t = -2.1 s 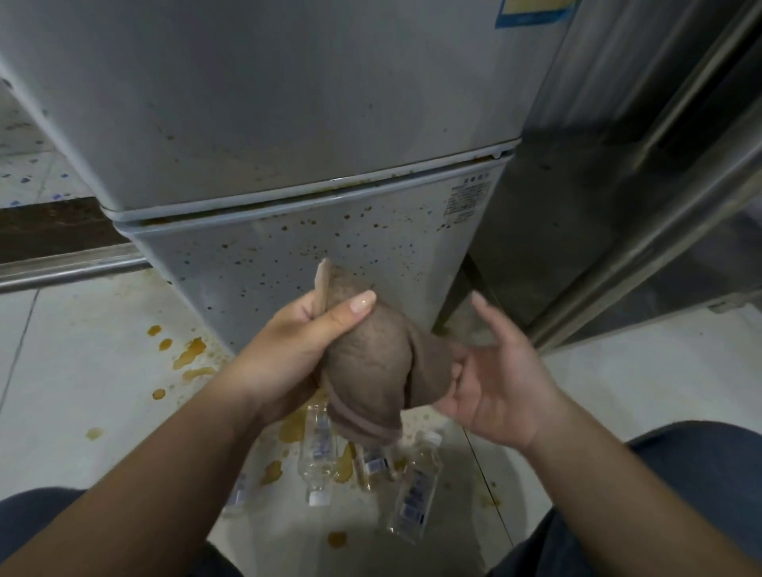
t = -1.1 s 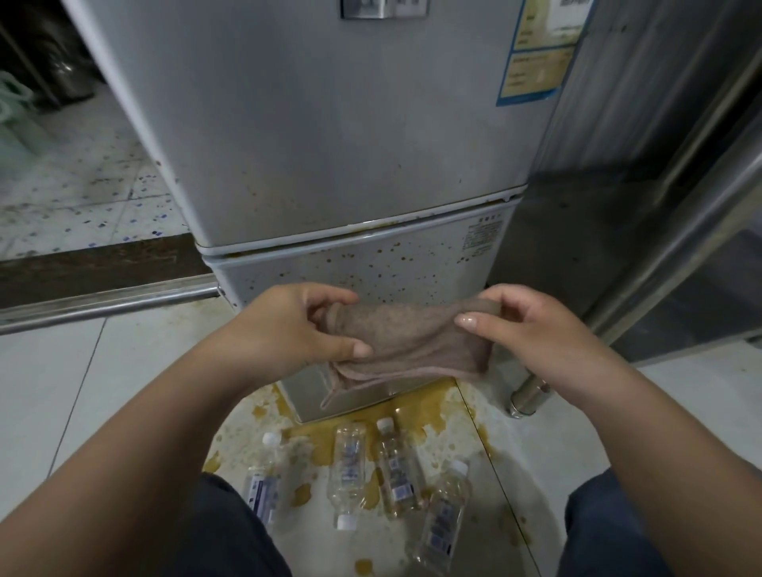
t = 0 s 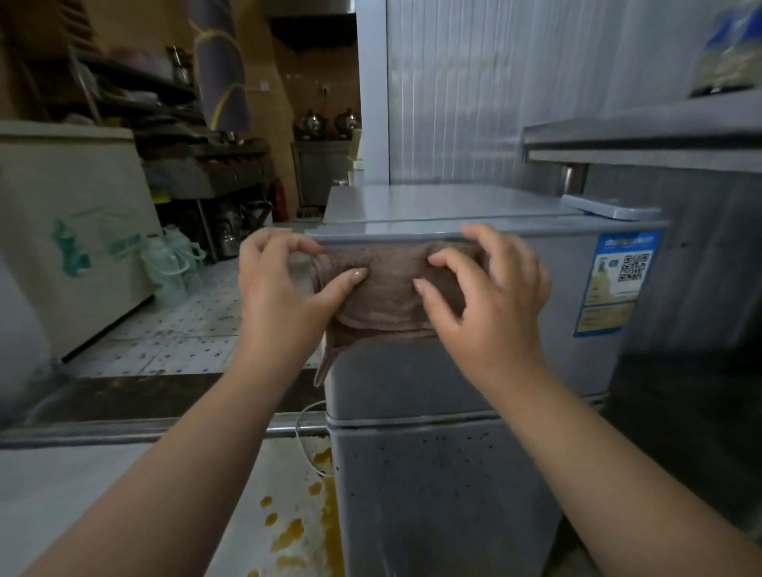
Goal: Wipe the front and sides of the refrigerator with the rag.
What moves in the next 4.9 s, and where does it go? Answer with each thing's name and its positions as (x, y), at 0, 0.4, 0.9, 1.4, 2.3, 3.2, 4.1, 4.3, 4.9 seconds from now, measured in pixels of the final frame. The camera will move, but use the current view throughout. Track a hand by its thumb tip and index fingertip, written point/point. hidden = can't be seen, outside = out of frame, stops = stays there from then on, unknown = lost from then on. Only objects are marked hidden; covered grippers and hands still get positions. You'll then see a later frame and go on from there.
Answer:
brown cloth rag: (391, 289) (377, 287) (422, 277) (405, 319) (337, 338) (424, 323) (493, 328) (426, 373) (527, 347)
left hand: (359, 269)/(318, 244) (348, 276)/(333, 211) (324, 243)/(329, 224) (322, 293)/(319, 261) (261, 394)/(312, 391) (339, 402)/(337, 397) (360, 389)/(324, 365) (411, 392)/(370, 349) (473, 411)/(415, 358)
right hand: (426, 272)/(438, 259) (359, 318)/(354, 260) (404, 279)/(400, 242) (387, 318)/(376, 291) (340, 332)/(326, 320) (423, 324)/(425, 301) (495, 330)/(508, 305) (427, 376)/(413, 351) (521, 351)/(539, 327)

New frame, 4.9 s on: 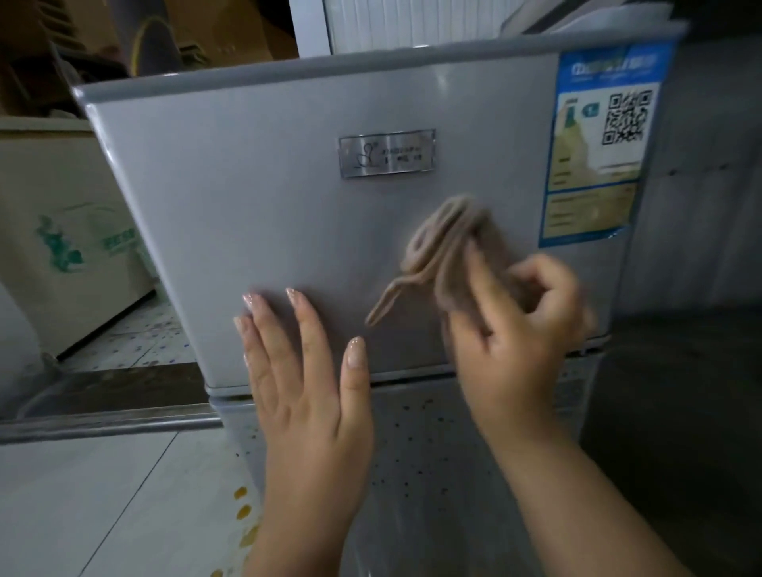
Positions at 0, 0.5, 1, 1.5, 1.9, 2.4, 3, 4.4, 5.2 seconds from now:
brown cloth rag: (464, 264) (526, 248) (495, 254) (456, 271) (466, 276) (524, 259) (629, 236) (312, 433) (280, 470)
left hand: (350, 356)/(280, 286) (357, 332)/(274, 282) (345, 330)/(281, 272) (353, 316)/(281, 275) (362, 333)/(290, 276) (395, 341)/(337, 285) (396, 343)/(343, 282) (190, 399)/(235, 413) (211, 426)/(251, 453)
right hand: (458, 273)/(477, 230) (522, 261)/(554, 221) (496, 271)/(522, 227) (458, 289)/(492, 255) (450, 306)/(474, 271) (519, 283)/(542, 248) (636, 241)/(678, 226) (301, 432)/(258, 435) (244, 485)/(240, 469)

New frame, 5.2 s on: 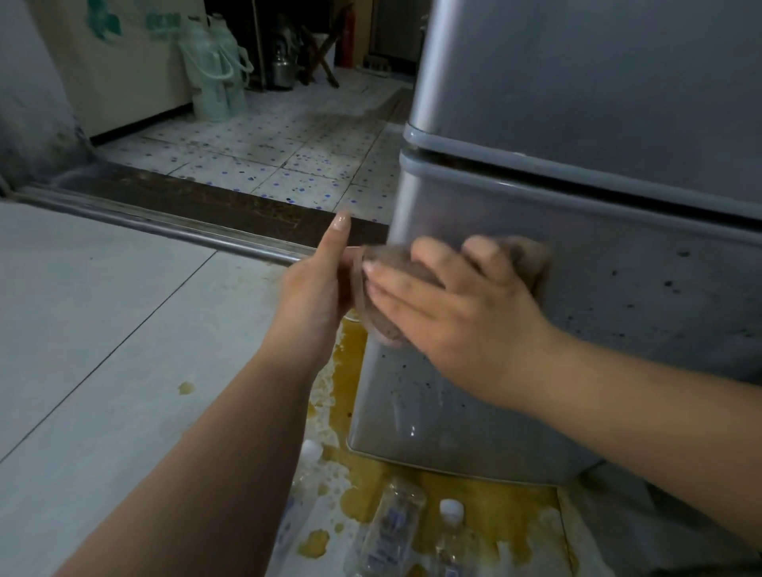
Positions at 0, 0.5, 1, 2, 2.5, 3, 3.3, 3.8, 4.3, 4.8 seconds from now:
brown cloth rag: (441, 283) (452, 276) (504, 310) (525, 344) (568, 326) (620, 313) (586, 294) (658, 287) (759, 341) outside
left hand: (350, 212)/(397, 257) (365, 206)/(393, 252) (418, 239)/(386, 265) (418, 226)/(388, 263) (417, 235)/(393, 265) (483, 228)/(429, 203) (575, 277)/(636, 222) (624, 293)/(692, 215) (661, 343)/(706, 267) (723, 350)/(756, 262)
right hand: (404, 283)/(380, 270) (417, 280)/(390, 267) (475, 311)/(442, 298) (511, 348)/(473, 333) (552, 317)/(517, 302) (605, 301)/(631, 262) (542, 298)/(607, 261) (634, 295)/(710, 272) (752, 340)/outside (756, 317)/outside

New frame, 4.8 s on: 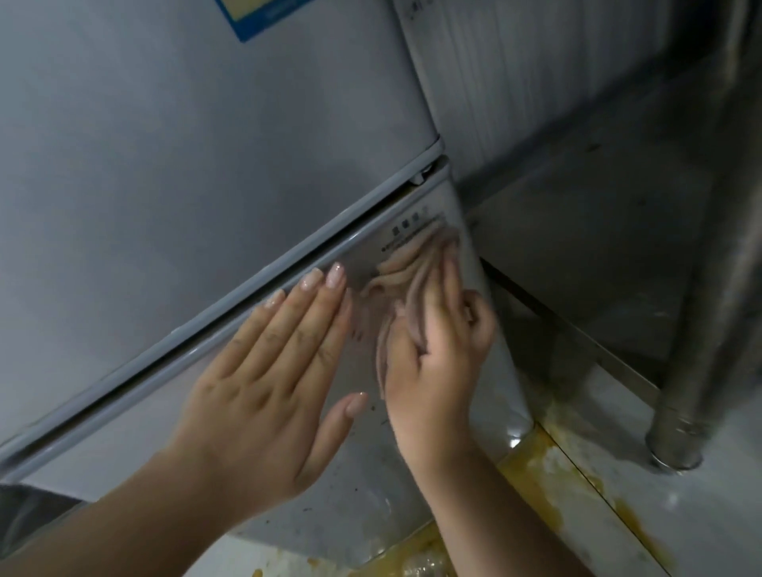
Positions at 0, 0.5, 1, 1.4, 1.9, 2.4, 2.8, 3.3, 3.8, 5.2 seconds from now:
brown cloth rag: (411, 285) (396, 284) (468, 284) (463, 332) (467, 338) (328, 401) (247, 464) (278, 513) (368, 527) (380, 510)
left hand: (361, 370)/(333, 278) (352, 358)/(323, 269) (365, 354)/(331, 265) (404, 381)/(381, 298) (400, 403)/(374, 325) (240, 562)/(201, 482) outside/(199, 524) (222, 557)/(261, 523) outside/(318, 560) outside/(325, 573)
right hand: (399, 291)/(431, 247) (397, 297)/(412, 253) (464, 286)/(489, 248) (463, 333)/(491, 295) (470, 345)/(494, 304) (339, 402)/(314, 383) (233, 465)/(190, 475) (271, 534)/(246, 523) outside (381, 551)/(374, 529)

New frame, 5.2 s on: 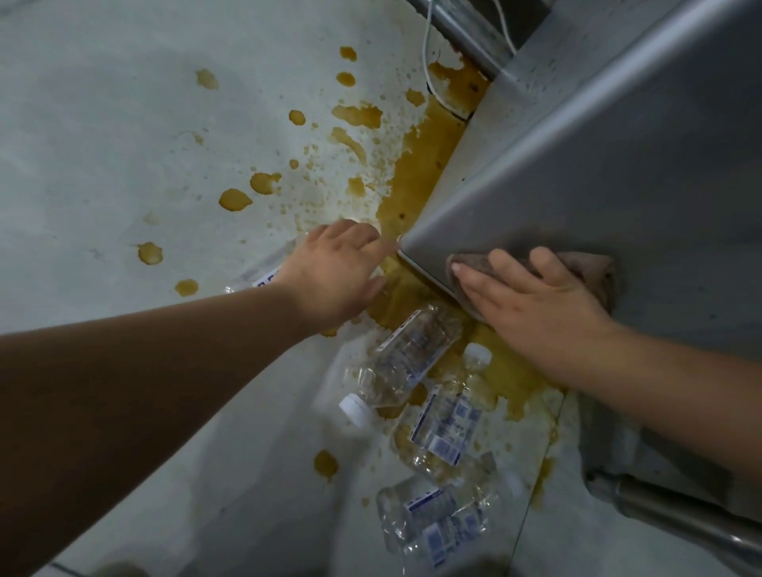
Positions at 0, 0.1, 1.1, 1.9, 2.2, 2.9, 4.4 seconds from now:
brown cloth rag: (542, 280) (550, 269) (501, 280) outside (604, 273) (635, 270) outside
left hand: (390, 266)/(402, 222) (393, 257)/(400, 220) (424, 284)/(393, 289) (547, 279)/(502, 269) (518, 313)/(457, 288) outside/(754, 203) outside
right hand: (510, 300)/(482, 268) (516, 295)/(488, 254) (472, 304)/(452, 286) outside/(739, 129) (589, 291)/(545, 248) (654, 242)/(646, 270) outside

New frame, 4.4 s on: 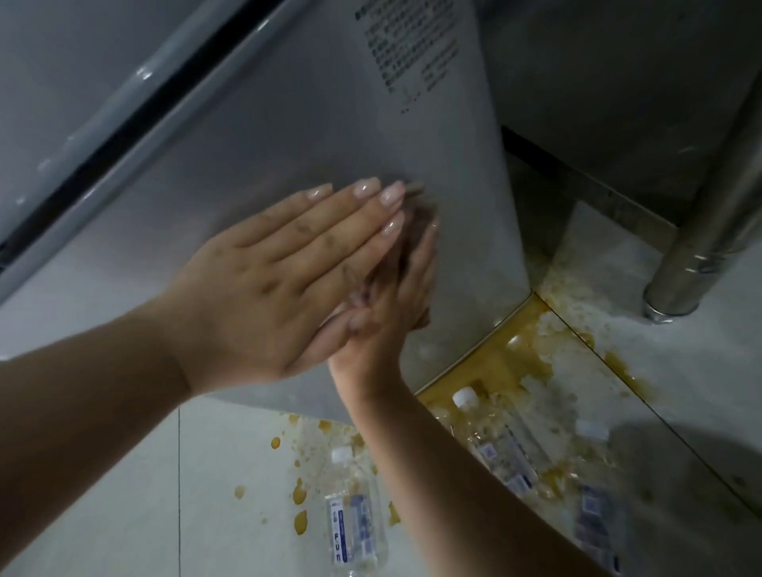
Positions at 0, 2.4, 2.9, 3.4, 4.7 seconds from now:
brown cloth rag: (407, 238) hidden hidden (477, 322) hidden
left hand: (372, 288)/(390, 193) (483, 283)/(484, 226) (485, 283)/(489, 225) (460, 309)/(458, 255) (395, 341)/(396, 283)

